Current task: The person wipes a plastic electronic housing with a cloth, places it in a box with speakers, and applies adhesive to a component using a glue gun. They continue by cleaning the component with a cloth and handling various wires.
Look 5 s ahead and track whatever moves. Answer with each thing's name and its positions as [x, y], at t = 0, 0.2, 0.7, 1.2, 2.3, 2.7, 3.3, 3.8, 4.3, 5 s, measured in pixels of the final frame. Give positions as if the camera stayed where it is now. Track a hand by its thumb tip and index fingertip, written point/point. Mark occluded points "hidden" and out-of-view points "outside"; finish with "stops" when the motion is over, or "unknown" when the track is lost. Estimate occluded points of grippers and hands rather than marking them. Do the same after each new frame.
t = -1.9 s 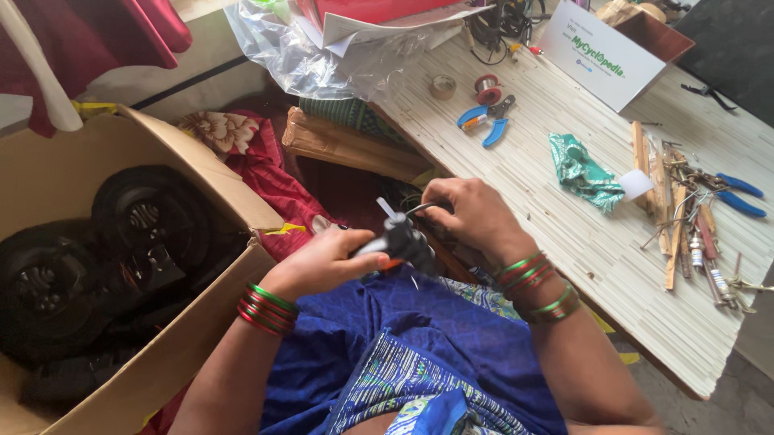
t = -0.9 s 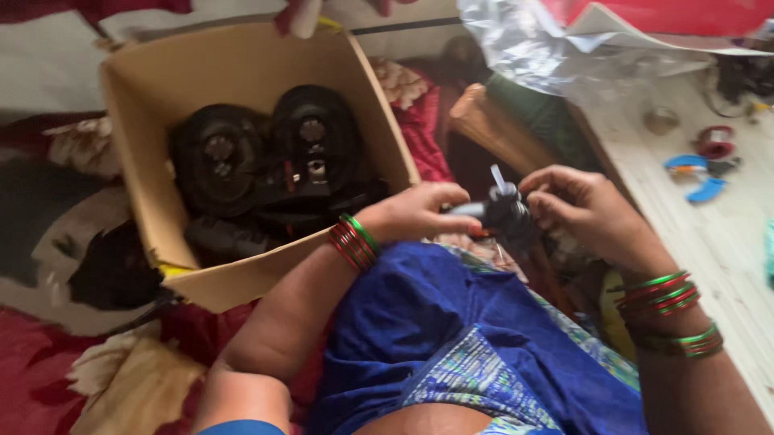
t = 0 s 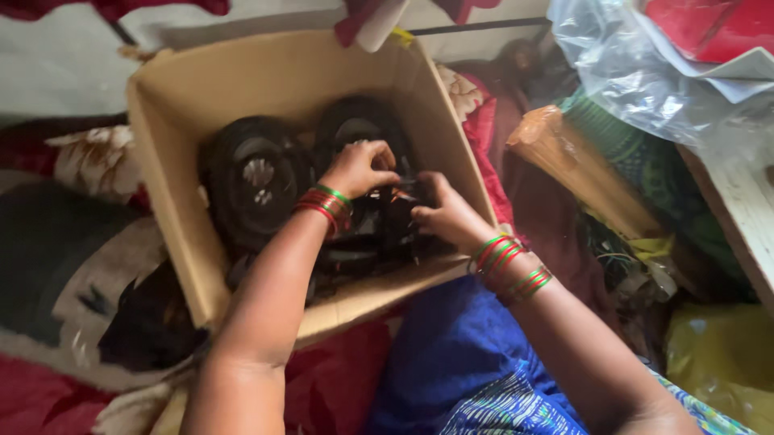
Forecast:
left hand: [393, 180]/[387, 168] [393, 189]/[396, 176] [398, 186]/[401, 177] [533, 222]/[531, 208] outside outside outside outside outside outside
right hand: [412, 214]/[416, 178] [407, 223]/[419, 184] [403, 235]/[404, 202] [516, 251]/[527, 210] outside outside outside outside outside outside

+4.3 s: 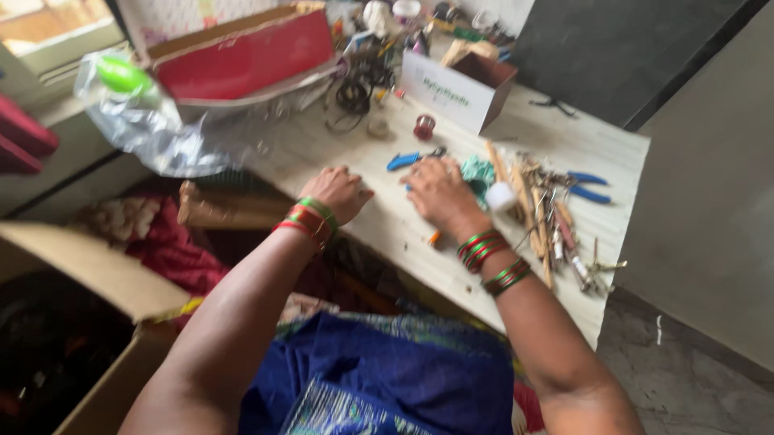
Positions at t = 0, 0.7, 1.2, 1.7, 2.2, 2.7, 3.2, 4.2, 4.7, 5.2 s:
black RCA cable with coloured plugs: [363, 87] [363, 87] [363, 87] [363, 87] [363, 87] [357, 89] [357, 100] [370, 150] [369, 143] [366, 92]
coiled black cable: [350, 99] [350, 99] [350, 99] [350, 99] [350, 99] [344, 106] [346, 118] [295, 112] [304, 120] [304, 120]
left hand: [372, 193]/[358, 184] [329, 221]/[349, 192] [330, 216]/[346, 189] [327, 227]/[341, 198] [354, 171]/[359, 147] [361, 115]/[345, 75] [364, 121]/[344, 89] [338, 142]/[326, 101] [361, 158]/[360, 154] [349, 101]/[353, 99]
right hand: [408, 197]/[403, 181] [420, 207]/[416, 183] [422, 199]/[420, 176] [428, 203]/[427, 180] [416, 197]/[411, 178] [372, 96]/[363, 70] [354, 85]/[354, 70] [416, 149]/[396, 123] [457, 164]/[442, 153] [435, 168]/[438, 134]

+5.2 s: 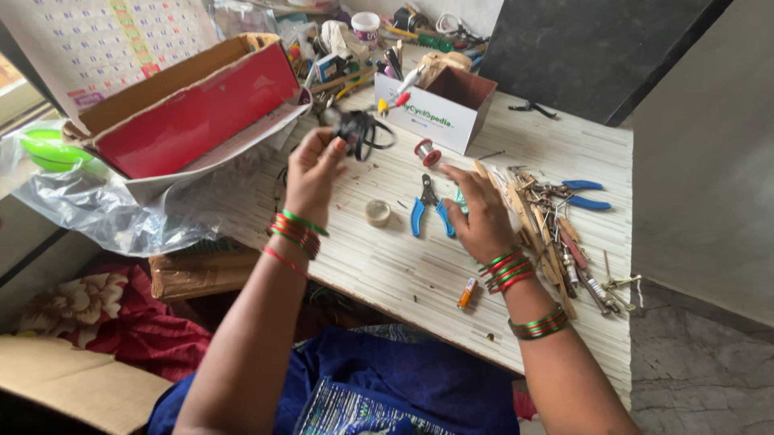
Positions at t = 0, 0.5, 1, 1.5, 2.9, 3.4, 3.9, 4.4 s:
black RCA cable with coloured plugs: [359, 130] [399, 184] [422, 186] [421, 196] [434, 190] [423, 193] [422, 185] [402, 167]
left hand: [341, 141]/[344, 137] [399, 203]/[394, 190] [377, 205]/[381, 199] [351, 183]/[351, 172] [416, 213]/[416, 152] [398, 184]/[410, 154] [394, 191]/[400, 152] [384, 181]/[374, 151]
right hand: [445, 202]/[445, 168] [403, 224]/[417, 165] [449, 185]/[429, 178] [446, 182]/[431, 166] [447, 189]/[438, 157] [445, 190]/[434, 171] [449, 181]/[443, 167] [421, 214]/[409, 217]

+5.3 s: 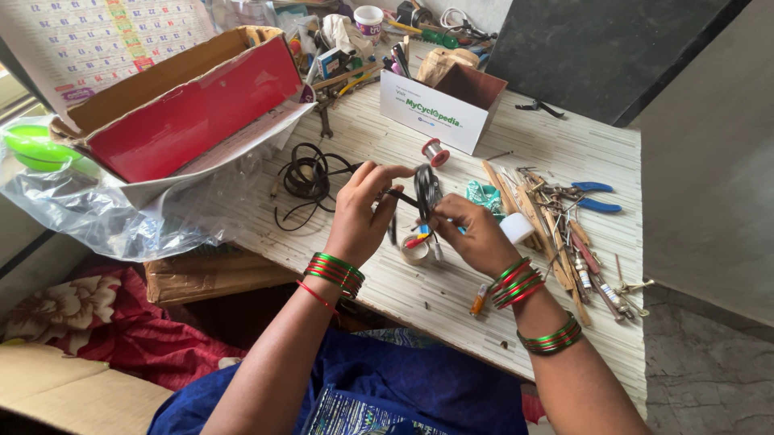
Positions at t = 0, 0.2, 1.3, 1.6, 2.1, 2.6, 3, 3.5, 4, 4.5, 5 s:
black RCA cable with coloured plugs: [424, 199] [420, 217] [413, 191] [406, 174] [439, 222] [437, 198] [433, 209] [432, 211] [426, 203] [422, 212] [376, 210]
left hand: [392, 196]/[407, 174] [405, 195]/[430, 166] [326, 176]/[342, 169] [288, 166]/[300, 158] [391, 226]/[392, 168] [424, 211]/[426, 198] [420, 222]/[419, 211] [410, 220]/[414, 216] [386, 206]/[390, 206] [421, 220]/[419, 211] [357, 201]/[356, 199]
right hand: [428, 221]/[425, 221] [442, 204]/[443, 181] [511, 173]/[510, 162] [510, 173]/[507, 164] [490, 176]/[483, 166] [470, 185]/[461, 171] [489, 178]/[464, 184] [467, 194]/[452, 194] [505, 190]/[512, 144] [454, 213]/[444, 183] [628, 153]/[635, 127]

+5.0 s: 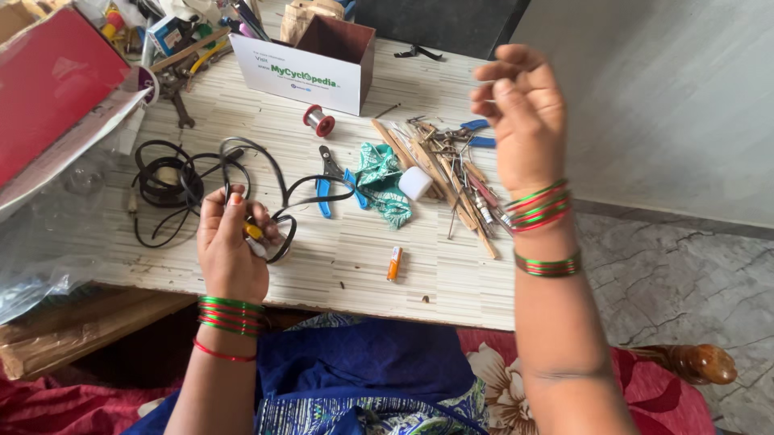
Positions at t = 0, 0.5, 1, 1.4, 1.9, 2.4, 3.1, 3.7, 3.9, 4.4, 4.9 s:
green patterned cloth: [383, 184] [370, 189] [365, 177] [316, 162] [245, 240] [231, 238] [272, 251] [285, 208] [305, 201] [262, 266] [277, 239]
black RCA cable with coloured plugs: [266, 199] [297, 194] [284, 190] [244, 235] [228, 233] [255, 232] [254, 228] [285, 231] [284, 229] [247, 232] [246, 233]
left hand: [239, 195]/[238, 192] [270, 206]/[252, 174] [255, 205]/[242, 180] [316, 209]/[323, 195] [315, 235]/[292, 214] [280, 227]/[273, 213] [281, 222]/[288, 210] [249, 223]/[258, 210] [236, 221]/[243, 207] [267, 223]/[268, 212] [181, 216]/[169, 204]
right hand: [502, 84]/[503, 55] [387, 189]/[368, 164] [411, 143]/[397, 136] [371, 127]/[361, 119] [293, 248]/[279, 199] [283, 235]/[269, 197] [289, 218]/[299, 214] [351, 173]/[323, 178] [356, 156]/[340, 157] [281, 239]/[270, 208] [305, 212]/[307, 193]

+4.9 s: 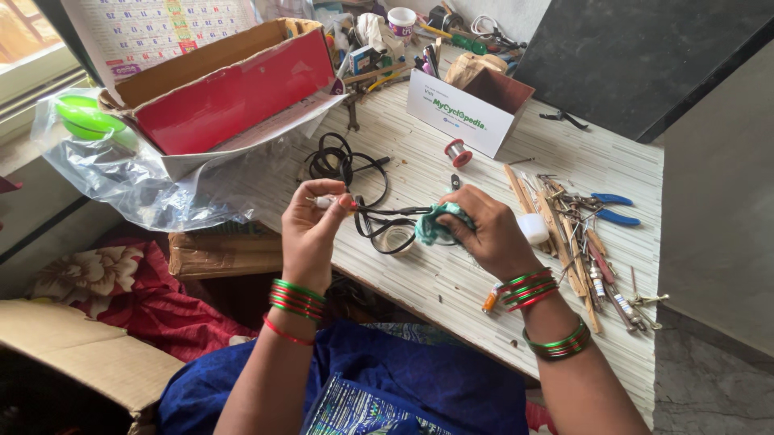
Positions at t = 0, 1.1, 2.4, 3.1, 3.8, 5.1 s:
green patterned cloth: [440, 222] [357, 216] [325, 227] [350, 211] [383, 189] [327, 137]
black RCA cable with coloured plugs: [387, 221] [376, 263] [343, 288] [353, 251] [319, 187] [288, 182]
left hand: [349, 193]/[343, 182] [294, 191]/[289, 191] [262, 177]/[248, 178] [255, 248]/[260, 192] [208, 187]/[212, 208] [295, 152]/[295, 177]
right hand: [437, 220]/[442, 206] [345, 199]/[351, 189] [326, 217]/[316, 211] [336, 200]/[331, 184] [368, 179]/[367, 174] [320, 127]/[316, 104]

